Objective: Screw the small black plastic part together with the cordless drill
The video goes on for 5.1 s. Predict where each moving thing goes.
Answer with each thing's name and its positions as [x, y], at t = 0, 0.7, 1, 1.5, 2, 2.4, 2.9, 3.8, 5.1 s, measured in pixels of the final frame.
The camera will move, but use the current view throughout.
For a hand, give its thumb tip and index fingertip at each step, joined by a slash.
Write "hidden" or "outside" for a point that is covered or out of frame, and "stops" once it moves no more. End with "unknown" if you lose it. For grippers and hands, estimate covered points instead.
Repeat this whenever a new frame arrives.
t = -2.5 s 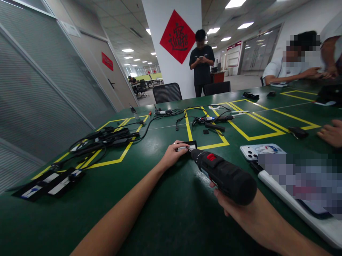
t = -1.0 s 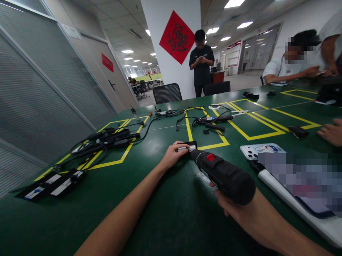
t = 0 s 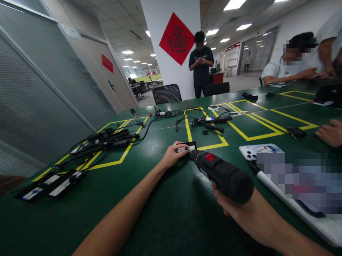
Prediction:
right hand: [220, 195]/[215, 192] [220, 194]/[216, 193] [219, 193]/[217, 195] [220, 191]/[217, 194] [219, 190]/[217, 190] [219, 189]/[216, 186] [219, 188]/[217, 191] [218, 189]/[217, 189] [219, 188]/[216, 183]

